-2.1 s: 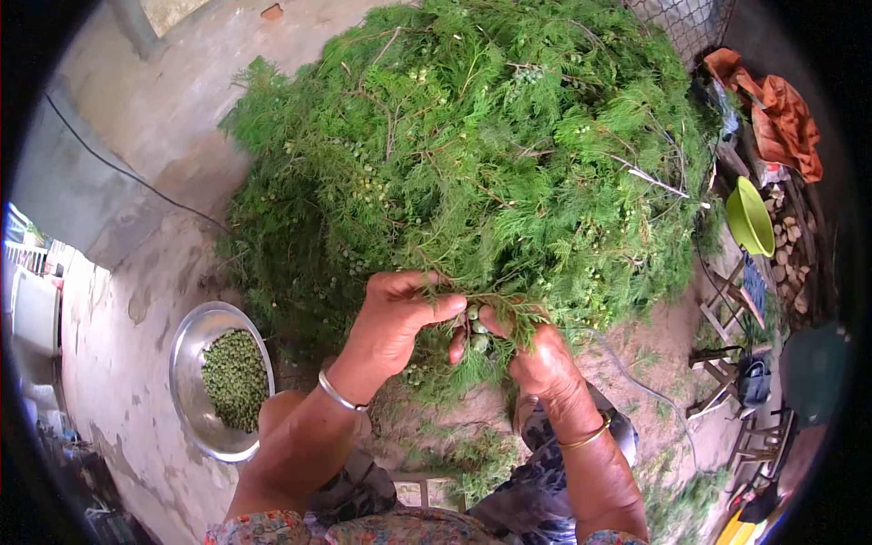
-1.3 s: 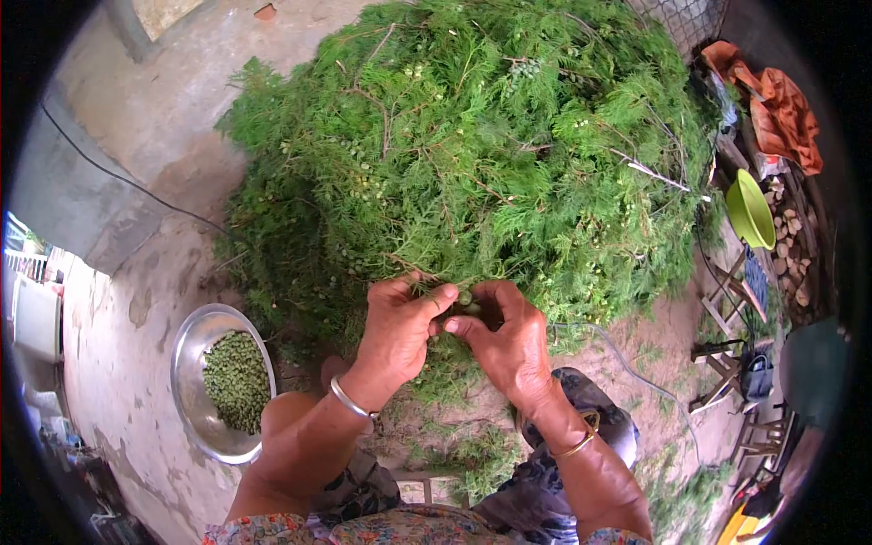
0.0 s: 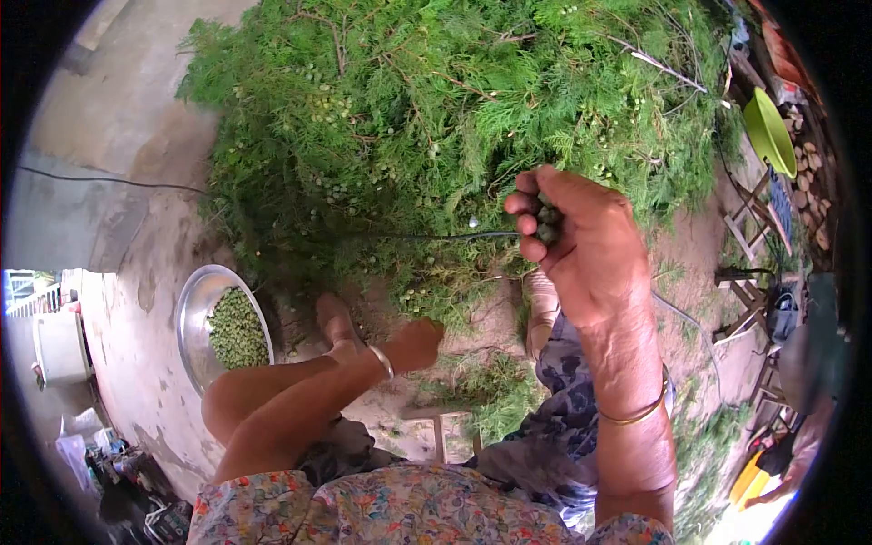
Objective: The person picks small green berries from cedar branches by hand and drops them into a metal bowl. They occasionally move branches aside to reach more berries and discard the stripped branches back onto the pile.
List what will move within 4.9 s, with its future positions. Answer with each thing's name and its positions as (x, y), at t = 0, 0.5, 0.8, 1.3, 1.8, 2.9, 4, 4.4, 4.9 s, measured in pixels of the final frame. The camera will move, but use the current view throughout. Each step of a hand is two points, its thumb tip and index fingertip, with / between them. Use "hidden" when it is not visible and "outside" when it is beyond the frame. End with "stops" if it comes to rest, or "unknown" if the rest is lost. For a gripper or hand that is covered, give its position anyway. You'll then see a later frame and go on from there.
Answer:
cedar branch with a bare brown stem: (425, 293) (425, 293) (437, 275) (443, 289) (398, 239) (307, 195) (319, 196) (312, 199) (325, 190)
handful of green berries: (548, 222) (566, 232) (559, 250) (548, 250) (546, 256) hidden hidden hidden hidden
left hand: (430, 352)/(430, 338) (457, 313)/(461, 299) (432, 309)/(435, 292) (453, 315)/(458, 304) (401, 236)/(398, 231) (296, 168)/(303, 169) (363, 201)/(361, 175) (359, 196)/(357, 181) (356, 186)/(367, 174)
right hand: (550, 172)/(530, 188) (561, 180)/(541, 193) (550, 195)/(530, 207) (537, 198)/(519, 212) (524, 211)/(511, 218) (432, 222)/(440, 222) (418, 231)/(438, 222) (426, 220)/(434, 223) (435, 216)/(438, 211)

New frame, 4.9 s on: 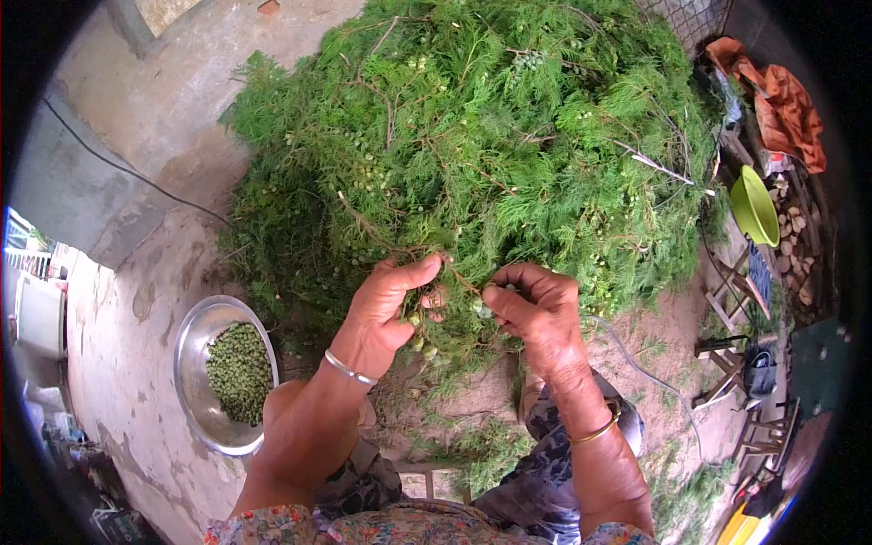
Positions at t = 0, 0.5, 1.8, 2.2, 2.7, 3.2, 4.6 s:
cedar branch with a bare brown stem: (416, 259) (421, 273) (404, 270) (415, 266) (393, 262) (388, 268) (338, 230)
handful of green berries: hidden hidden (483, 342) (497, 351) (500, 337) hidden (477, 378)
left hand: (435, 260)/(439, 252) (444, 261)/(449, 257) (442, 268)/(442, 255) (440, 259)/(438, 251) (406, 232)/(416, 235) (407, 236)/(419, 239) (346, 201)/(350, 201)
right hand: (492, 290)/(492, 287) (481, 297)/(484, 292) (460, 320)/(463, 333) (471, 327)/(473, 338) (484, 307)/(476, 312) (434, 331)/(441, 329) (464, 355)/(460, 357)

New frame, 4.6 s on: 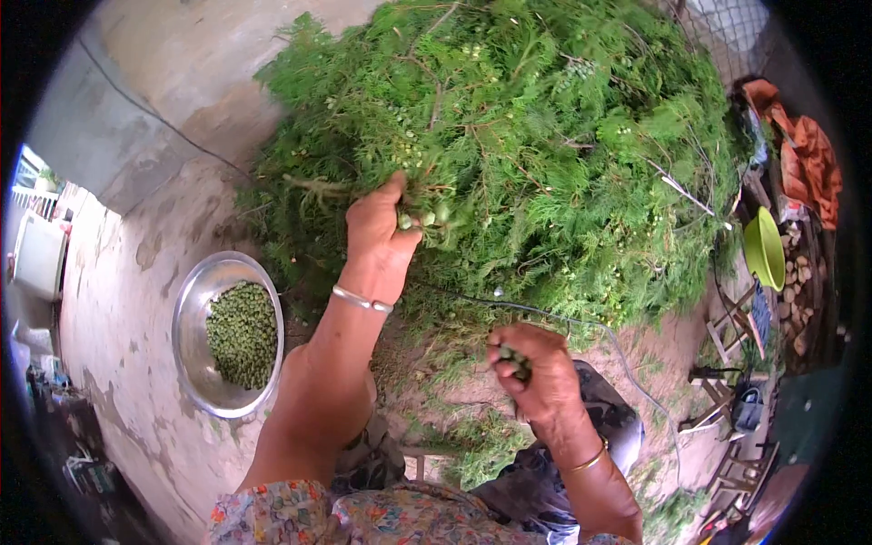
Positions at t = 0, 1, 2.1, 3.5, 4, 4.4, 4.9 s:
cedar branch with a bare brown stem: (388, 198) (333, 210) (401, 232) (393, 238) (369, 232) (344, 244) (351, 254)
left hand: (402, 170)/(405, 170) (367, 204)/(386, 186) (399, 255)/(412, 208) (368, 250)/(398, 209) (364, 188)/(369, 185) (341, 199)/(343, 196) (310, 193)/(337, 199)
right hand: (506, 338)/(499, 339) (206, 467)/(194, 443) outside/(419, 525) outside/(373, 540) (469, 535)/(419, 492) (441, 469)/(443, 413) (455, 415)/(450, 410)

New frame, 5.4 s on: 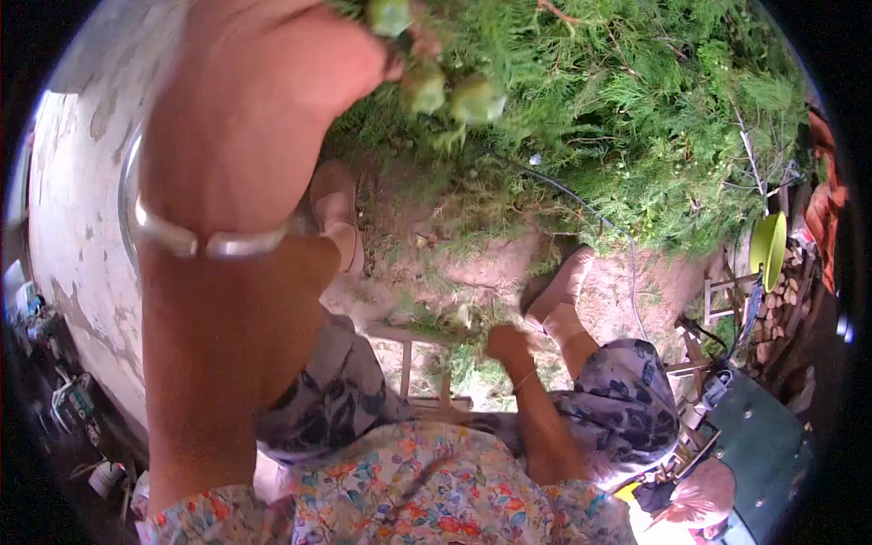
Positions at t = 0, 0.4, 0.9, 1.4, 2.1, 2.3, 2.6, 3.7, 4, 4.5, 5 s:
cedar branch with a bare brown stem: (443, 34) (490, 79) (564, 51) (662, 134) (660, 147) (617, 94) (646, 137) (668, 150) (625, 94) (664, 108) (653, 108)
handful of green berries: hidden hidden hidden hidden hidden hidden hidden (699, 230) (748, 245) (712, 227) (720, 238)
left hand: outside outside (617, 13)/(609, 26) (718, 183)/(705, 146) (707, 194)/(694, 175) (683, 133)/(658, 106) (690, 155)/(667, 138) (688, 188)/(687, 169) (667, 130)/(653, 123) (693, 130)/(683, 119) (706, 171)/(700, 140)
right hand: (482, 365)/(487, 318) (484, 342)/(504, 306) (576, 371)/(618, 248) (615, 311)/(634, 199) (715, 223)/(716, 213) (719, 228)/(750, 201) (648, 243)/(677, 216) (698, 239)/(706, 229) (744, 248)/(748, 230) (709, 208)/(691, 199) (684, 212)/(682, 217)

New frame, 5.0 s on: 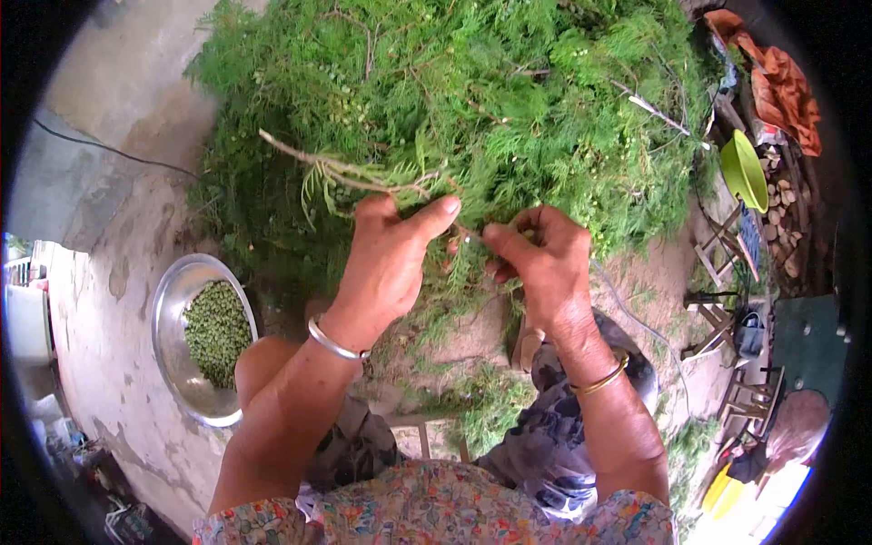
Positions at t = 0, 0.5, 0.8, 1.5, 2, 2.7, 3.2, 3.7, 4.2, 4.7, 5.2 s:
cedar branch with a bare brown stem: (409, 191) (407, 194) (408, 181) (423, 344) hidden hidden hidden hidden hidden hidden hidden
handful of green berries: (534, 232) (544, 237) (551, 239) (634, 273) (637, 270) (631, 271) (556, 299) (212, 307) hidden hidden hidden
left hand: (458, 204)/(450, 185) (446, 192)/(441, 180) (436, 183)/(429, 172) (416, 374)/(410, 359) (431, 422)/(425, 422) (506, 427)/(511, 417) (531, 256)/(566, 260) (226, 301)/(216, 296) (407, 307)/(401, 288) (466, 354)/(472, 321) (426, 296)/(429, 281)
right hand: (495, 234)/(506, 236) (482, 253)/(488, 247) (562, 208)/(547, 214) (656, 230)/(645, 243) (659, 248)/(642, 255) (652, 251)/(627, 250) (626, 232)/(555, 272) (682, 216)/(628, 245) (694, 221)/(648, 234) (697, 234)/(658, 242) (686, 234)/(644, 249)

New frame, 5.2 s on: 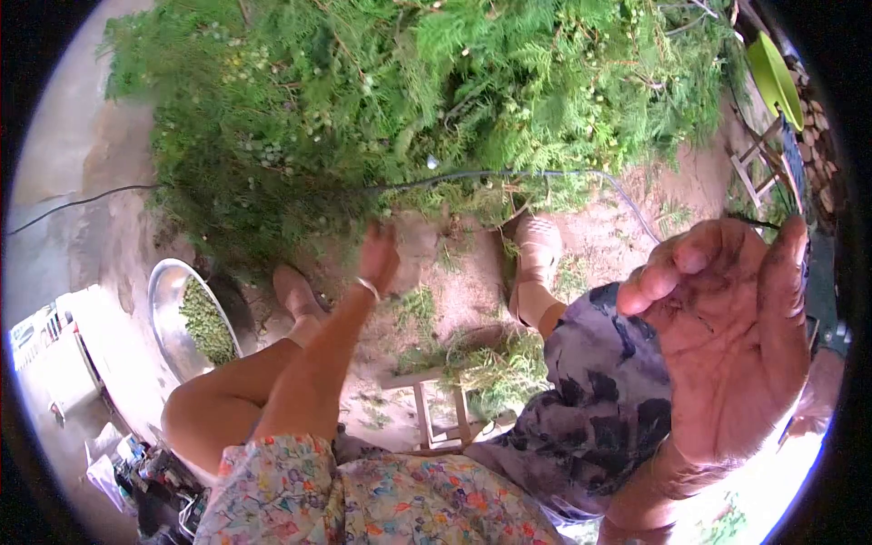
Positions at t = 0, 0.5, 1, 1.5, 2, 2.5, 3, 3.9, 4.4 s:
leafy cedar sprig with berries: hidden hidden hidden hidden hidden hidden hidden (535, 112) (407, 133)
left hand: (393, 245)/(394, 226) (400, 246)/(398, 243) (376, 252)/(375, 254) (408, 262)/(408, 263) (392, 279)/(391, 281) (441, 328)/(441, 325) (213, 330)/(212, 325) (536, 130)/(524, 137) (354, 154)/(349, 156)
right hand: (791, 228)/(691, 259) (769, 211)/(675, 243) (766, 212)/(668, 256) (751, 227)/(638, 263) (722, 232)/(635, 262) (752, 234)/(669, 254) (676, 277)/(627, 294) (607, 365)/(601, 328) (528, 341)/(528, 317)

